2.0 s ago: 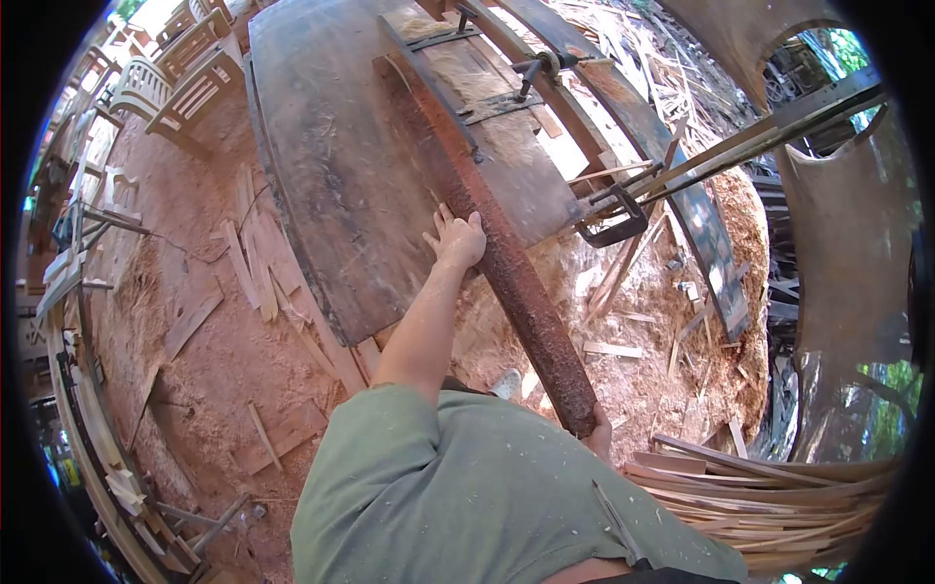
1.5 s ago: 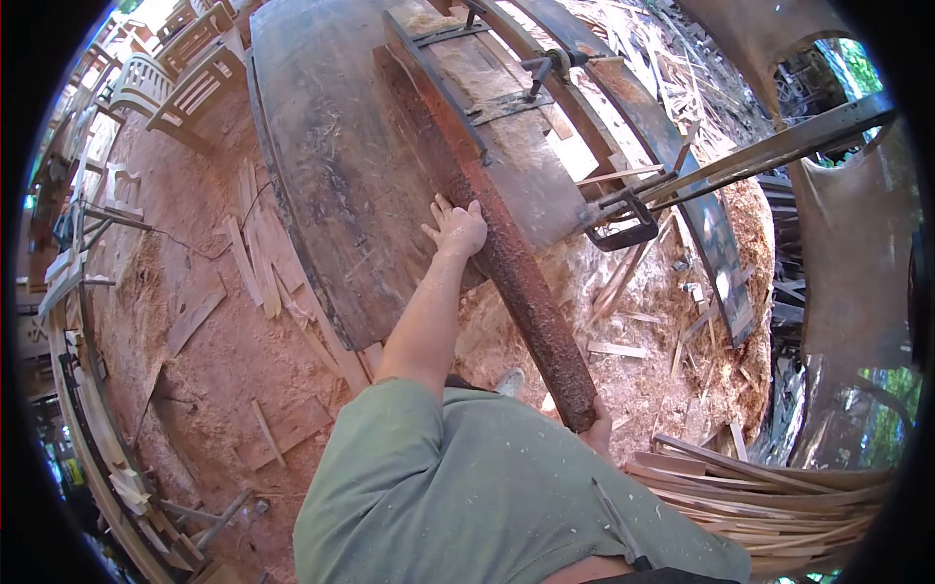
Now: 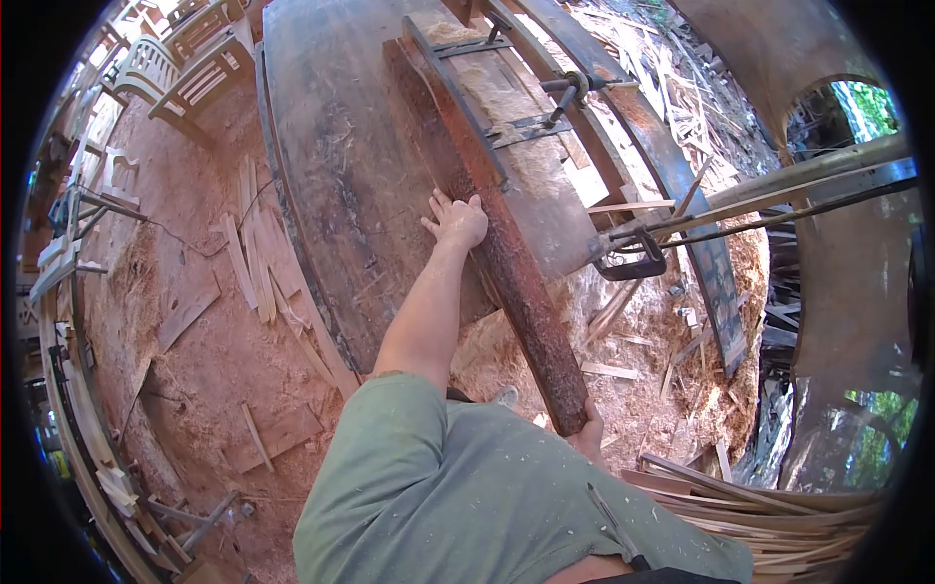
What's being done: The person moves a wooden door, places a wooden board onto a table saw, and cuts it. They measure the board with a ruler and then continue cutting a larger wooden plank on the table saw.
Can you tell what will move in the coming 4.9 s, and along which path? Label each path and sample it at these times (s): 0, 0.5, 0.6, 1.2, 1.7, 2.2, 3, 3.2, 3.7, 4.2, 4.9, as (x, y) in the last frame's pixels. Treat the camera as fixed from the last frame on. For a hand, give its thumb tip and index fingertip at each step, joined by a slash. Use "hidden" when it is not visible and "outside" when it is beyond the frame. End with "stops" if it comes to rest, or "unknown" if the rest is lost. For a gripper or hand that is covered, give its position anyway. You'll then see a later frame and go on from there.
long reddish-brown wooden plank: (498, 234) (494, 225) (495, 223) (488, 209) (484, 207) (484, 204) (483, 201) (490, 215) (508, 257) (503, 271) (500, 241)
right hand: (589, 398)/(574, 391) (585, 389)/(571, 381) (585, 386)/(571, 380) (583, 375)/(568, 365) (578, 364)/(565, 356) (577, 362)/(563, 356) (578, 366)/(561, 357) (585, 382)/(568, 375) (610, 449)/(595, 442) (613, 472)/(597, 466) (595, 423)/(576, 419)

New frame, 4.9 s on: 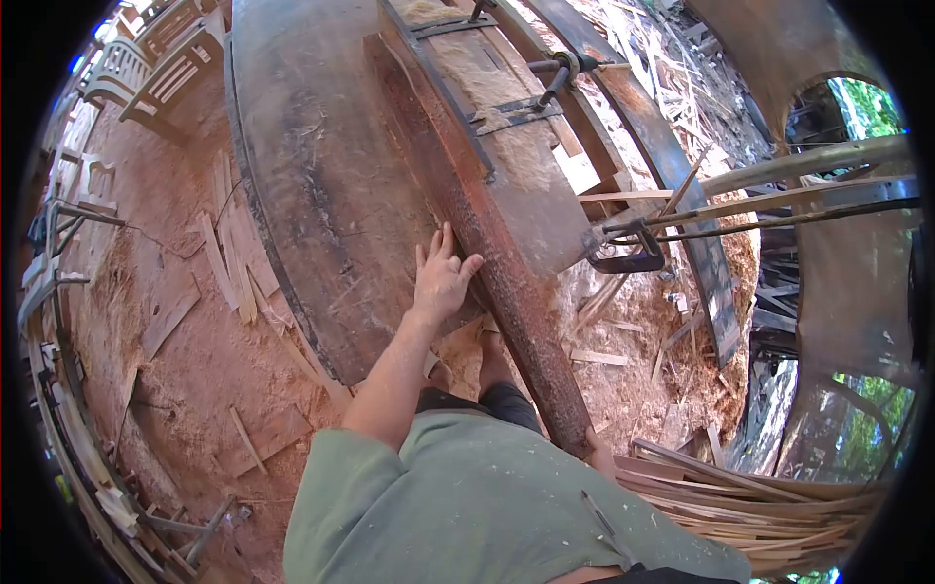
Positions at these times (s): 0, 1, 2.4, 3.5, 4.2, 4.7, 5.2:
long reddish-brown wooden plank: (486, 237) (469, 202) (460, 179) (451, 169) (440, 151) (436, 136) (431, 123)
left hand: (478, 259)/(457, 271) (446, 190)/(428, 209) (431, 162)/(417, 181) (471, 242)/(461, 259) (458, 219)/(449, 234) (447, 198)/(439, 216) (437, 176)/(430, 196)
right hand: (590, 426)/(570, 421) (556, 402)/(551, 419) (553, 377)/(537, 395) (546, 345)/(535, 374) (533, 323)/(523, 355) (523, 304)/(512, 339) (513, 282)/(504, 313)

